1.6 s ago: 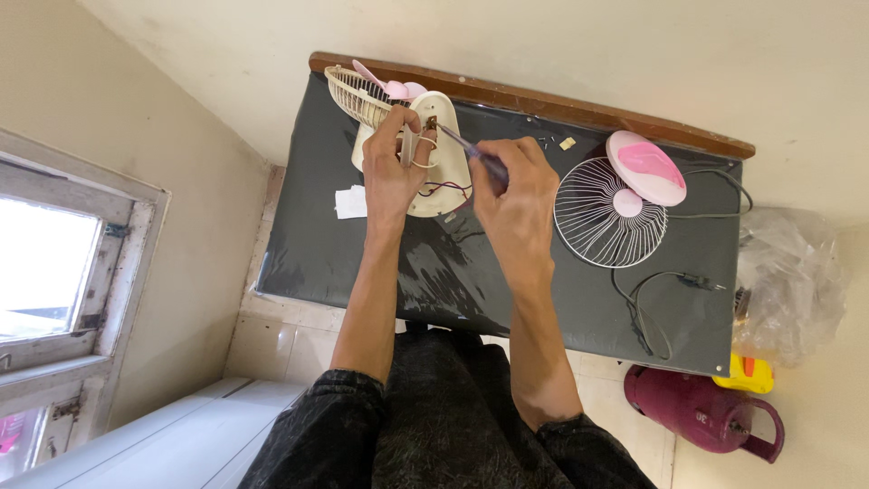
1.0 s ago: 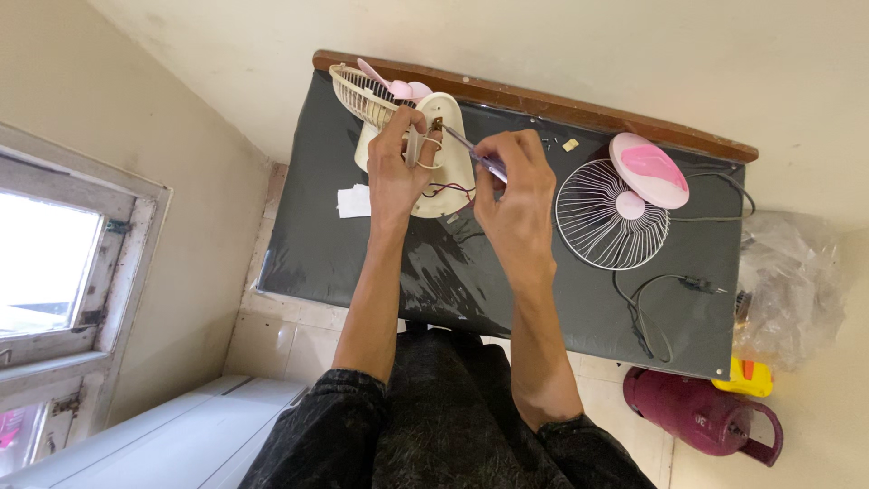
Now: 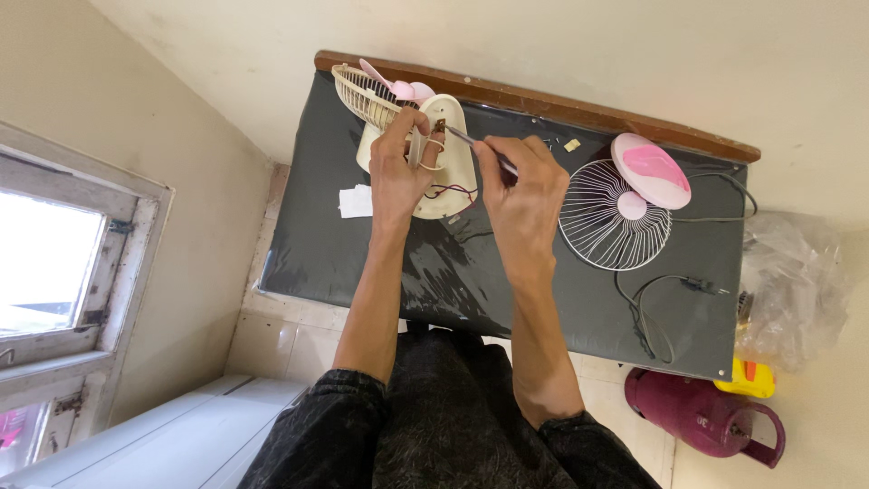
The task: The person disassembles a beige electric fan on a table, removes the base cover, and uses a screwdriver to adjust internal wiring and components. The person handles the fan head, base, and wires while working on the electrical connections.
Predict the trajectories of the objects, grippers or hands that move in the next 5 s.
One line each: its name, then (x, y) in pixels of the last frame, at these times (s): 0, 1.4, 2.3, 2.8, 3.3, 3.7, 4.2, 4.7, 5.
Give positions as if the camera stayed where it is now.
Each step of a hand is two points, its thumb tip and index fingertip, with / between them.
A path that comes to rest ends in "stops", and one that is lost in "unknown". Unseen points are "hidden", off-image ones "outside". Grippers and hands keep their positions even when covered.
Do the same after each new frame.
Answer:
purple-handled screwdriver: (482, 148) (482, 154) (483, 159) (479, 167) (482, 171) (483, 167) (478, 162) (479, 163) (487, 161)
left hand: (441, 133)/(423, 134) (440, 137)/(414, 92) (442, 141)/(433, 115) (444, 145)/(436, 119) (448, 147)/(439, 119) (447, 148)/(438, 116) (453, 157)/(438, 114) (451, 148)/(438, 116) (453, 148)/(433, 115)
right hand: (476, 146)/(488, 143) (479, 159)/(486, 151) (484, 158)/(496, 160) (476, 168)/(491, 165) (478, 175)/(495, 167) (489, 158)/(497, 164) (484, 164)/(489, 162) stops

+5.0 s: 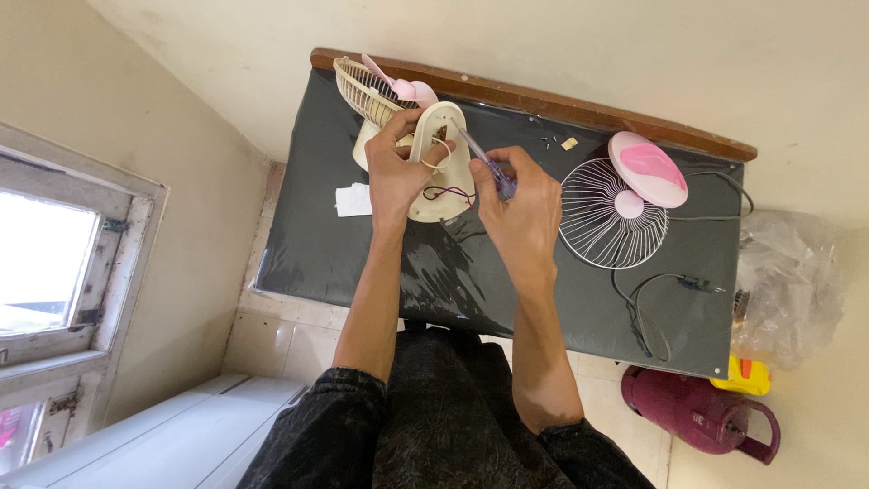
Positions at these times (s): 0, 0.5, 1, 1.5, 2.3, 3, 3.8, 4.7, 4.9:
purple-handled screwdriver: (485, 159) (461, 129) (456, 122) (469, 127) (534, 120) (517, 179) (532, 182) (503, 180) (492, 188)
small brown and metal fan switch: (441, 133) (443, 136) (444, 139) (445, 141) (491, 142) (501, 200) (493, 203) stops
left hand: (450, 146)/(431, 113) (440, 148)/(429, 112) (445, 144)/(428, 114) (448, 146)/(429, 115) (446, 155)/(419, 100) stops
right hand: (479, 162)/(491, 161) (443, 143)/(460, 135) (441, 134)/(452, 131) (448, 139)/(456, 138) (498, 135)/(506, 135) (509, 196)/(510, 191) (521, 191)/(526, 191) (501, 192)/(502, 185) (487, 202)/(496, 188)

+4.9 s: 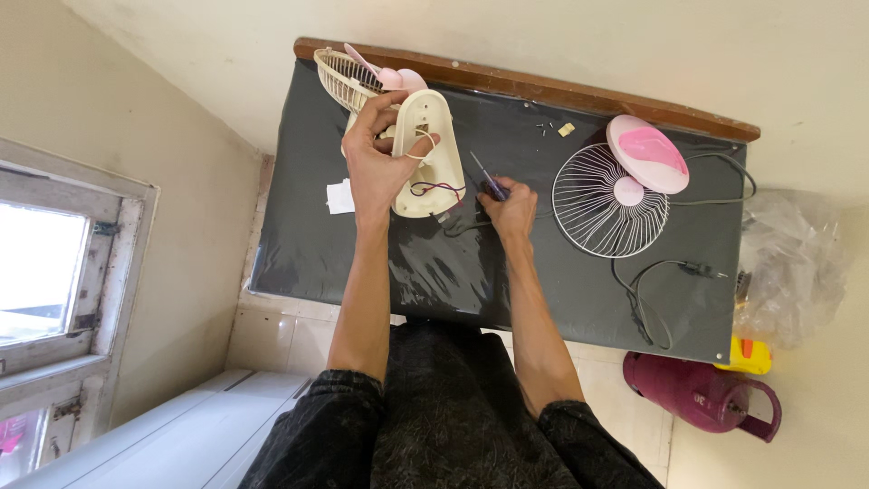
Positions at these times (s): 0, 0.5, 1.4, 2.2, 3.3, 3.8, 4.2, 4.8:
purple-handled screwdriver: (487, 177) (492, 179) (485, 121) (454, 127) (455, 117) (451, 113) (448, 106) (448, 107)
small brown and metal fan switch: (489, 192) (489, 192) (455, 124) (439, 120) (437, 122) hidden hidden hidden
left hand: (434, 138)/(406, 90) (434, 137)/(406, 91) (430, 124)/(420, 101) (430, 128)/(429, 98) stops
right hand: (482, 191)/(491, 177) (491, 191)/(498, 181) (457, 131)/(465, 123) (442, 127)/(451, 121) (439, 129)/(447, 123) (441, 122)/(446, 122) (440, 112)/(452, 117) (440, 111)/(446, 120)

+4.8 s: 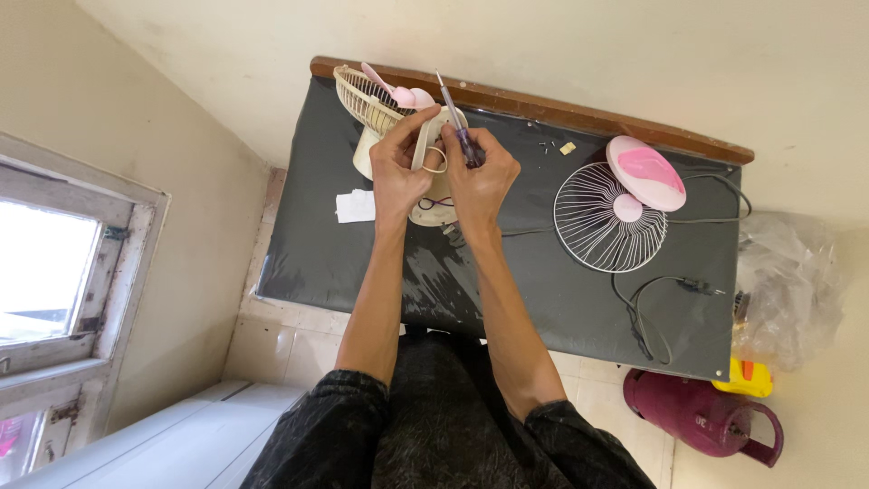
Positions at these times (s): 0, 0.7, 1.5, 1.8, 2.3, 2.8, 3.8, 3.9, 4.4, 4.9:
purple-handled screwdriver: (456, 122) (450, 127) (457, 125) (471, 153) (474, 163) (473, 162) (475, 156) stops
right hand: (449, 126)/(454, 134) (445, 134)/(451, 135) (454, 137)/(459, 129) (485, 161)/(485, 155) (484, 161)/(484, 161) (475, 162)/(481, 157) (475, 153)/(486, 160) (473, 150)/(483, 160) (476, 160)/(485, 157) (477, 150)/(492, 174)

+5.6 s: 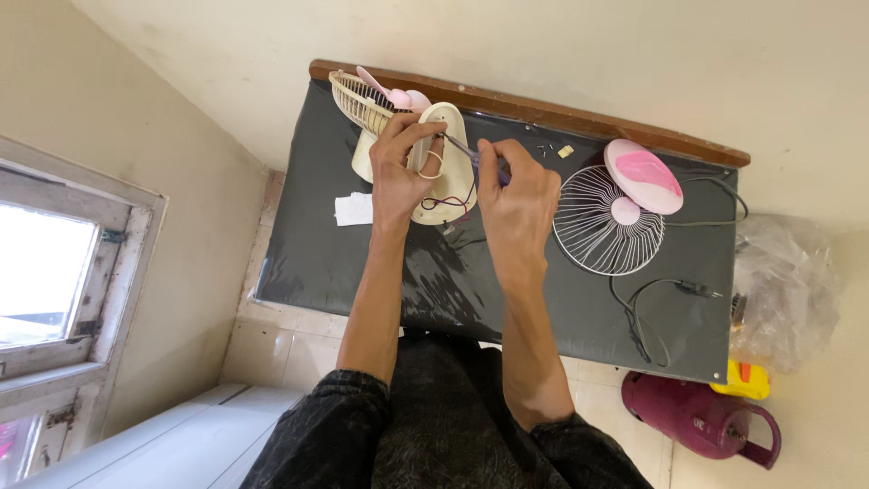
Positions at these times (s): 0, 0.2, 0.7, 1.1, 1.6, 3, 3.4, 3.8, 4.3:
purple-handled screwdriver: (477, 158) (477, 160) (479, 156) (478, 160) (475, 158) (504, 148) (538, 125) (530, 163) (505, 179)
right hand: (480, 142)/(490, 155) (471, 156)/(494, 151) (476, 158)/(491, 158) (468, 160)/(487, 164) (473, 156)/(485, 164) (516, 147)/(520, 168) (520, 149)/(520, 142) (521, 182)/(521, 174) (500, 195)/(504, 198)

